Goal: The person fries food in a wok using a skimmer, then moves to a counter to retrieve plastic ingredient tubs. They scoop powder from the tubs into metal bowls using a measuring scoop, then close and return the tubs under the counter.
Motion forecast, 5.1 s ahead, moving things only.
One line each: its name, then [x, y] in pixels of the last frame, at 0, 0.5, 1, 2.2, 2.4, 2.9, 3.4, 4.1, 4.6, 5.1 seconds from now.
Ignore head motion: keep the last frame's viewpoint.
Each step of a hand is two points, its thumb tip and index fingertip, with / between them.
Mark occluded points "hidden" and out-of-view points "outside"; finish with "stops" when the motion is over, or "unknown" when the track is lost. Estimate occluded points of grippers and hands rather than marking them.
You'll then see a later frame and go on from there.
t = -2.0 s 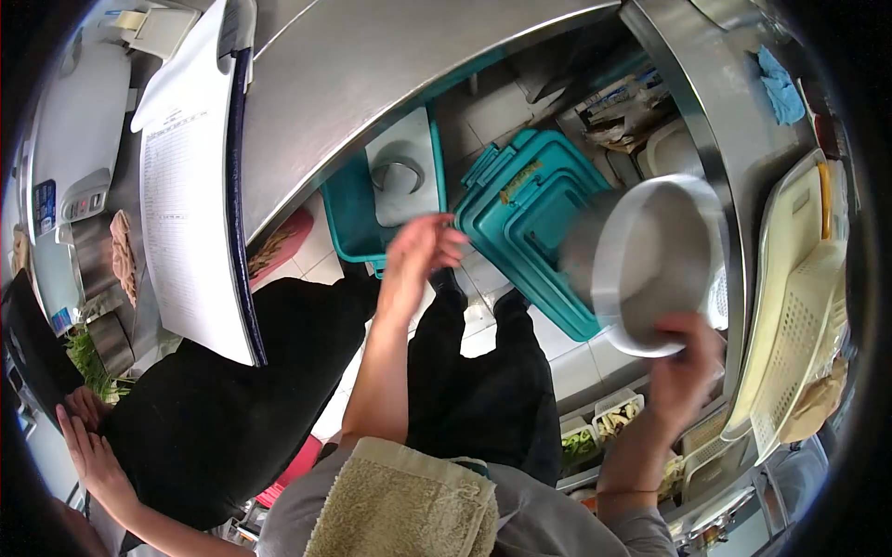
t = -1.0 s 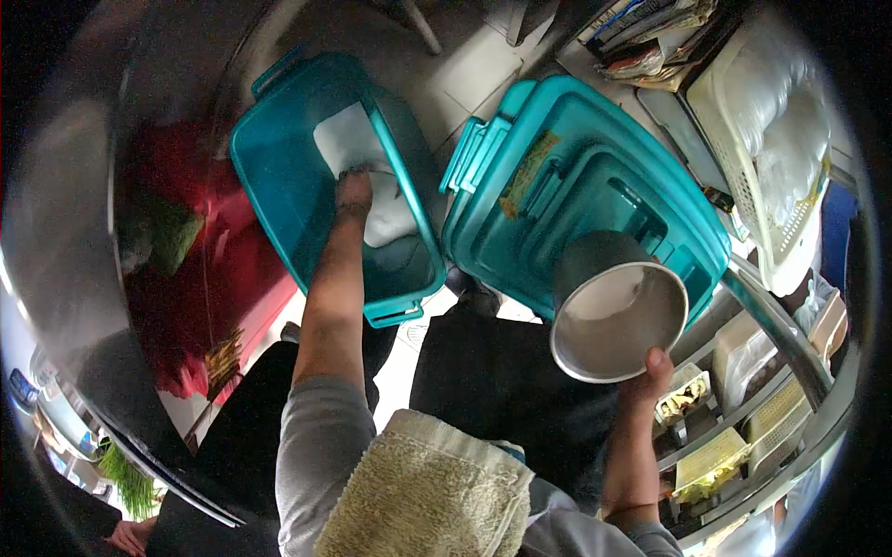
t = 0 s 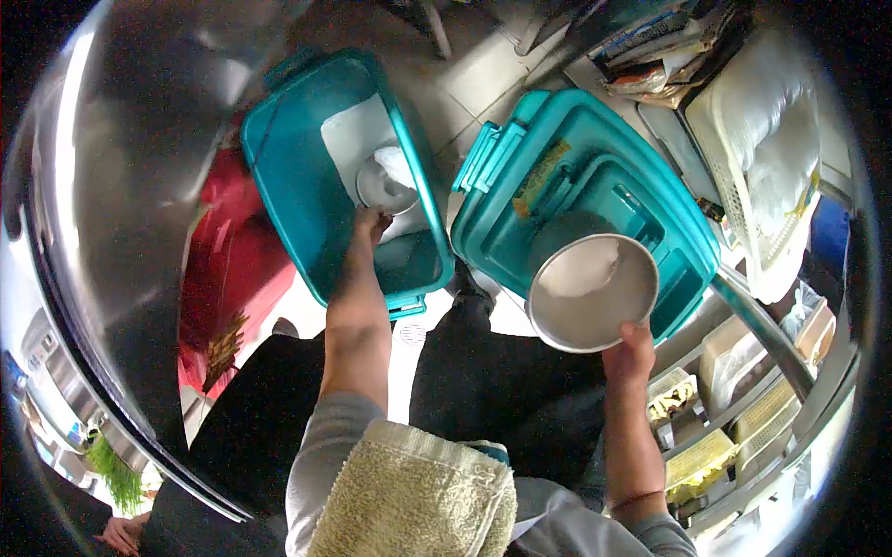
deep steel pot: [591, 284] [429, 202] [362, 231] [368, 230] [405, 261] [409, 288] [474, 232] [361, 218] [352, 213] [361, 208]
small steel scooping bowl: [387, 181] [309, 218] [306, 250] [291, 246] [336, 189] [400, 194] [377, 202] [290, 258] [294, 249] [299, 240]
left hand: [381, 207]/[378, 200] [317, 255]/[305, 246] [306, 297]/[307, 296] [305, 288]/[290, 279] [335, 227]/[323, 215] [369, 212]/[366, 207] [367, 233]/[368, 232] [302, 295]/[297, 290] [305, 290]/[305, 289] [305, 281]/[313, 284]
right hand: [628, 319]/[618, 274] [468, 223]/[486, 159] [365, 240]/[385, 181] [405, 239]/[407, 191] [443, 277]/[446, 212] [451, 305]/[449, 233] [519, 265]/[521, 197] [368, 222]/[386, 171] [356, 221]/[372, 164] [367, 215]/[382, 165]

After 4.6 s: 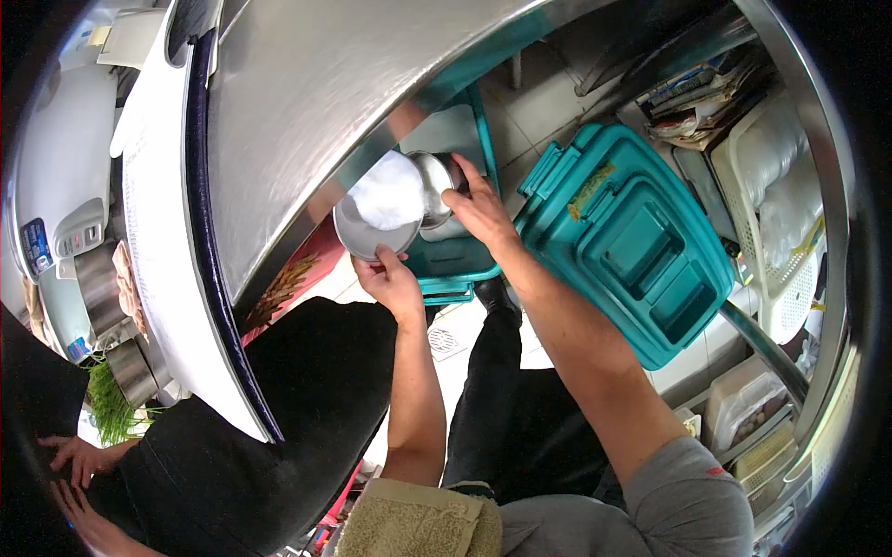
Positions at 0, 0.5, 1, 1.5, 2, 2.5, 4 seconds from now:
deep steel pot: [438, 189] [443, 188] [445, 189] [440, 191] [440, 181] [447, 174] [457, 181]
small steel scooping bowl: [379, 209] [385, 203] [386, 199] [388, 201] [361, 213] [359, 215] [371, 196]
left hand: [381, 246]/[381, 246] [382, 239]/[387, 244] [379, 235]/[380, 234] [379, 240]/[379, 239] [366, 244]/[356, 237] [363, 246]/[352, 238] [380, 219]/[381, 217]
right hand: [443, 194]/[459, 155] [450, 193]/[465, 159] [451, 191]/[464, 158] [448, 191]/[462, 158] [461, 188]/[471, 159] [475, 182]/[482, 146] [490, 190]/[491, 155]

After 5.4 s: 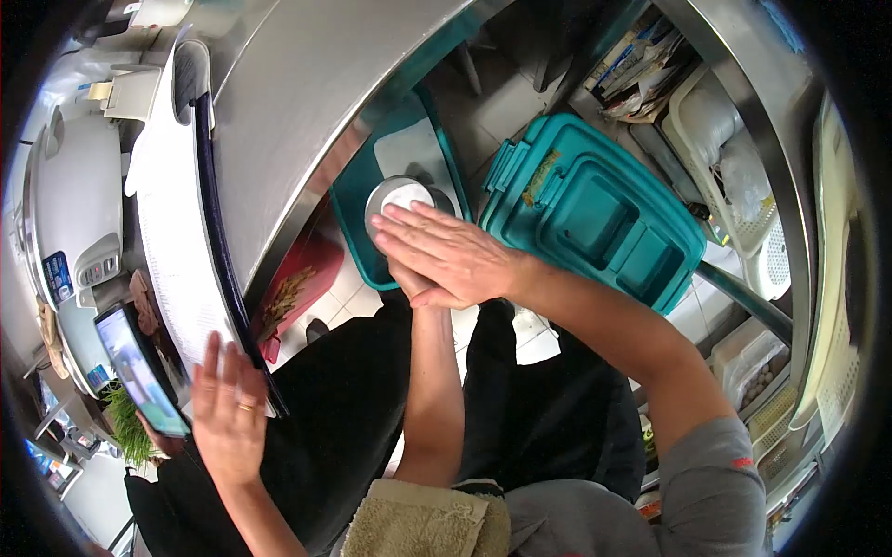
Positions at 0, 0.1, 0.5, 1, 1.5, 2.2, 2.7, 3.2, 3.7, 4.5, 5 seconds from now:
deep steel pot: [400, 206] [411, 213] [529, 279] outside hidden hidden hidden hidden hidden hidden hidden
teal lid with yellow tape: [595, 216] [595, 216] [595, 216] [595, 216] [602, 228] [591, 236] [401, 201] [396, 181] [405, 181] stops
left hand: [408, 235]/[418, 223] [411, 240]/[421, 229] [494, 297]/[473, 234] unknown
right hand: [421, 307]/[386, 240] [426, 322]/[395, 258] [654, 315]/[645, 274] [726, 322]/[737, 282] [711, 271]/[720, 255] [655, 206]/[670, 193] [460, 201]/[491, 176] [454, 234]/[472, 199] [612, 160]/[624, 147] [607, 159]/[620, 153] [603, 159]/[618, 151]

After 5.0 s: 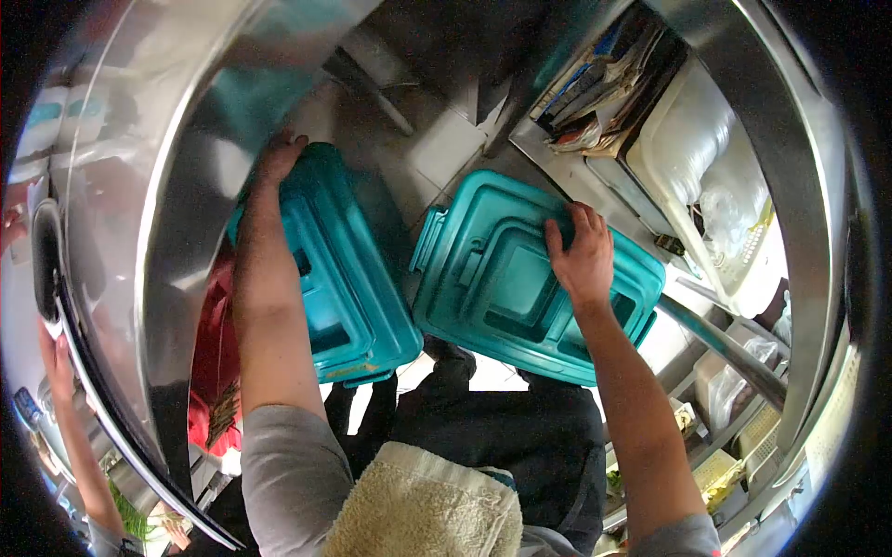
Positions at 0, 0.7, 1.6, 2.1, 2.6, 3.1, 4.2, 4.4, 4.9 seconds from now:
teal lid with yellow tape: [332, 272] [316, 269] [234, 158] [221, 127] [208, 149] [208, 149] hidden hidden hidden
teal powder tub with label strip: [348, 272] [338, 268] [289, 151] [273, 139] [264, 146] [264, 146] hidden hidden hidden
teal lidded tub: [537, 278] [537, 278] [537, 278] [537, 278] [537, 278] [534, 285] [302, 199] [317, 208] [317, 208]
left hand: [301, 136]/[291, 134] [384, 329]/[339, 317] [256, 179]/[218, 172] [227, 157]/[188, 166] [392, 232]/[379, 223] [412, 295]/[422, 309] [239, 300]/[255, 285] [336, 329]/[353, 324] [678, 469]/[674, 456]
right hand: [554, 224]/[573, 209] [550, 225]/[568, 212] [547, 226]/[567, 203] [549, 227]/[572, 204] [556, 223]/[576, 202] [633, 351]/[622, 342] [364, 231]/[384, 196] [499, 328]/[508, 303] [627, 473]/[628, 466]

